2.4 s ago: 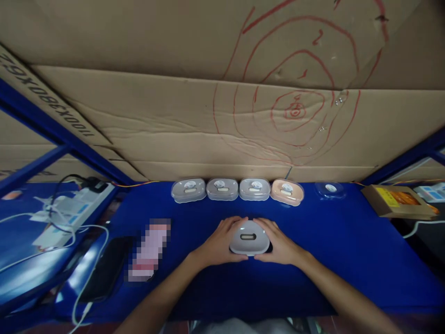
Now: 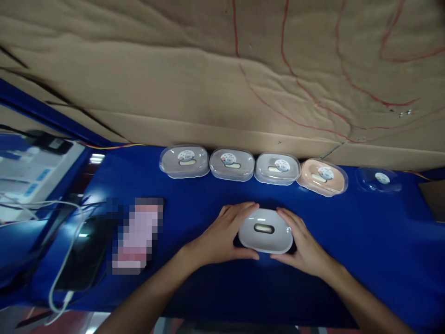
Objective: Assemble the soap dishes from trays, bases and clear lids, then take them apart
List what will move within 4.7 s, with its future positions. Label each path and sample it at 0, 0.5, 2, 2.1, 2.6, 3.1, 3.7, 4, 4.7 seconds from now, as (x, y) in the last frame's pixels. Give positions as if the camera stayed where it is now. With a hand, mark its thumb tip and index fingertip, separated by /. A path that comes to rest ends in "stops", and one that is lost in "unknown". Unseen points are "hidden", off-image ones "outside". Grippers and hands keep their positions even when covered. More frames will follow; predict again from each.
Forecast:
clear lid with sticker: (380, 180) (380, 180) (380, 180) (377, 179) (363, 183) (328, 201) (262, 234) (260, 232) (260, 230)
left hand: (257, 263)/(259, 205) (258, 263)/(262, 209) (252, 251)/(259, 210) (252, 251)/(260, 210) (251, 252)/(259, 208) (257, 256)/(262, 211) (251, 253)/(249, 201) (250, 256)/(250, 206) (252, 258)/(255, 212)

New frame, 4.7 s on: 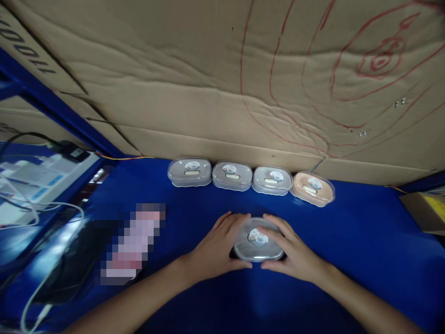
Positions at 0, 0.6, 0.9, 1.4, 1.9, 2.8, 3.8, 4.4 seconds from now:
grey soap dish: (258, 244) (360, 219) (351, 195) stops
clear lid with sticker: (258, 238) (362, 215) (354, 191) stops
clear lid with sticker: (190, 170) (190, 170) (190, 170) (190, 170) (190, 170) (261, 244) (189, 187) (187, 177)
grey slotted tray: (190, 174) (190, 174) (190, 174) (190, 174) (191, 177) (263, 253) (277, 281) (262, 257)
left hand: (250, 271)/(253, 218) (252, 263)/(260, 227) (251, 263)/(258, 227) (231, 220)/(238, 201) (202, 186)/(197, 166) (259, 273)/(269, 236) (265, 307)/(279, 251) (249, 281)/(264, 229)
right hand: (263, 263)/(256, 230) (368, 231)/(371, 208) (356, 204)/(360, 187) (348, 199)/(363, 183) (322, 213)/(317, 204) (267, 269)/(264, 228) (193, 207)/(188, 183) (195, 195)/(192, 175)

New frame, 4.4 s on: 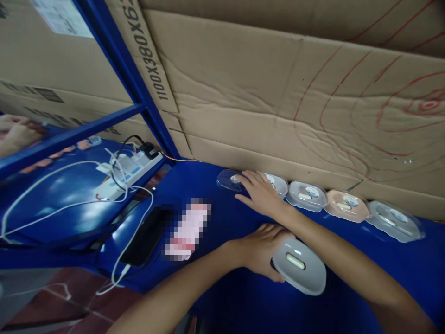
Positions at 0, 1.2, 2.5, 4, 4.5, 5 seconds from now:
grey slotted tray: (298, 265) (298, 254) (228, 202) (230, 200) stops
cream soap dish base: hidden hidden (222, 241) (228, 232) stops
clear lid with sticker: (275, 182) (275, 182) (275, 182) (290, 244) (273, 201) (265, 186)
grey slotted tray: (278, 188) (278, 188) (278, 188) (293, 252) (298, 285) (298, 285)
left hand: (284, 287)/(299, 238) (290, 277)/(298, 223) (223, 265)/(227, 249) (285, 276)/(274, 223) (277, 304)/(281, 263) (284, 315)/(284, 262)
right hand: (238, 197)/(237, 179) (303, 273)/(300, 251) (227, 221)/(227, 206) (299, 268)/(290, 242) (270, 214)/(271, 198) (272, 205)/(265, 190)

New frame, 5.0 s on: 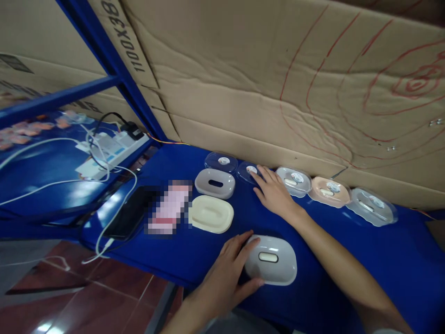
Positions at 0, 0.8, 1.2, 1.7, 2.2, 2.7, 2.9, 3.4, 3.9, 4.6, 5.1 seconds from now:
grey slotted tray: (270, 260) (269, 265) (268, 264) (294, 220) (258, 202) (253, 196) stops
cream soap dish base: hidden hidden hidden (263, 251) (259, 244) (251, 228) (253, 228) (246, 227) stops
clear lid with sticker: (294, 178) (294, 178) (294, 178) (294, 178) (294, 178) (288, 182) (292, 194) (306, 221) (287, 184) stops
grey slotted tray: (293, 184) (293, 184) (293, 184) (293, 184) (293, 184) (287, 187) (291, 200) (306, 238) (297, 248) (289, 226) (314, 226)
left hand: (257, 285)/(261, 241) (254, 285)/(261, 241) (256, 290)/(253, 238) (251, 271)/(259, 247) (242, 273)/(263, 259) (251, 254)/(259, 238) (263, 253)/(271, 239) (300, 244)/(286, 201) (289, 274)/(287, 214) (288, 244)/(274, 201) (294, 275)/(279, 206)
right hand: (256, 189)/(251, 175) (273, 285)/(267, 260) (271, 290)/(267, 258) (291, 237)/(301, 210) (256, 218)/(255, 194) (287, 198)/(288, 179) (289, 211)/(290, 191) (308, 245)/(298, 202) (286, 200)/(283, 184) (291, 258)/(282, 205) (322, 245)/(299, 213)

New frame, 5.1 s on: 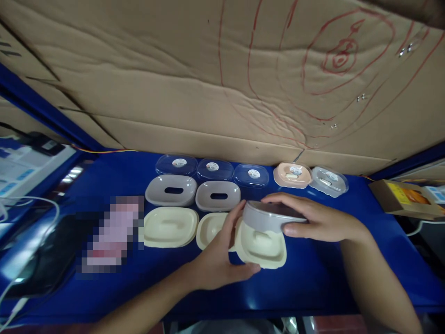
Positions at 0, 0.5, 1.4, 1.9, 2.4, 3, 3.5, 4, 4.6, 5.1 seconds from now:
grey slotted tray: (273, 217) (270, 196) (260, 193) stops
cream soap dish base: (261, 246) (269, 255) (275, 239) (284, 243) stops
clear lid with sticker: (293, 172) (293, 172) (289, 176) (289, 175) (300, 171) (295, 176) (294, 174) (283, 205) (287, 179) (288, 177)
peach slotted tray: (292, 177) (292, 177) (287, 181) (287, 180) (298, 176) (291, 184) (292, 180) (275, 219) (281, 230) (274, 221)
left hand: (261, 271)/(243, 201) (267, 288)/(267, 256) (265, 258)/(261, 235) (268, 256)/(266, 231) (276, 250)/(278, 219) (276, 232)/(274, 213) (277, 240)/(284, 224) (286, 240)/(280, 206) (285, 257)/(279, 215) (282, 242)/(266, 203)
right hand: (282, 234)/(261, 205) (271, 217)/(263, 197) (292, 191)/(292, 166) (289, 189)/(288, 166) (298, 185)/(301, 163) (292, 190)/(295, 165) (292, 191)/(293, 163) (291, 245)/(270, 186) (287, 193)/(286, 171) (285, 222)/(267, 184)

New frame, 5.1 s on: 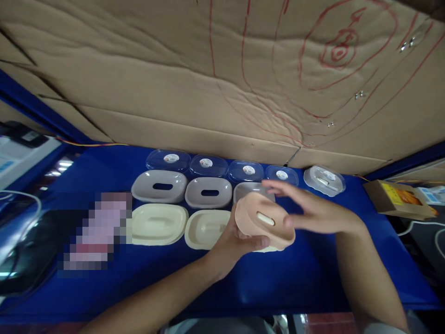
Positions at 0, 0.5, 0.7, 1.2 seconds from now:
peach slotted tray: (265, 221) (266, 216) (286, 203) (296, 195)
cream soap dish base: hidden (261, 234) (265, 224) (270, 232)
left hand: (272, 243)/(259, 201) (273, 244)/(256, 203) (271, 245)/(252, 205) (274, 253)/(255, 204)
right hand: (276, 222)/(260, 183) (279, 245)/(262, 203) (296, 227)/(281, 189) (300, 210)/(286, 182)

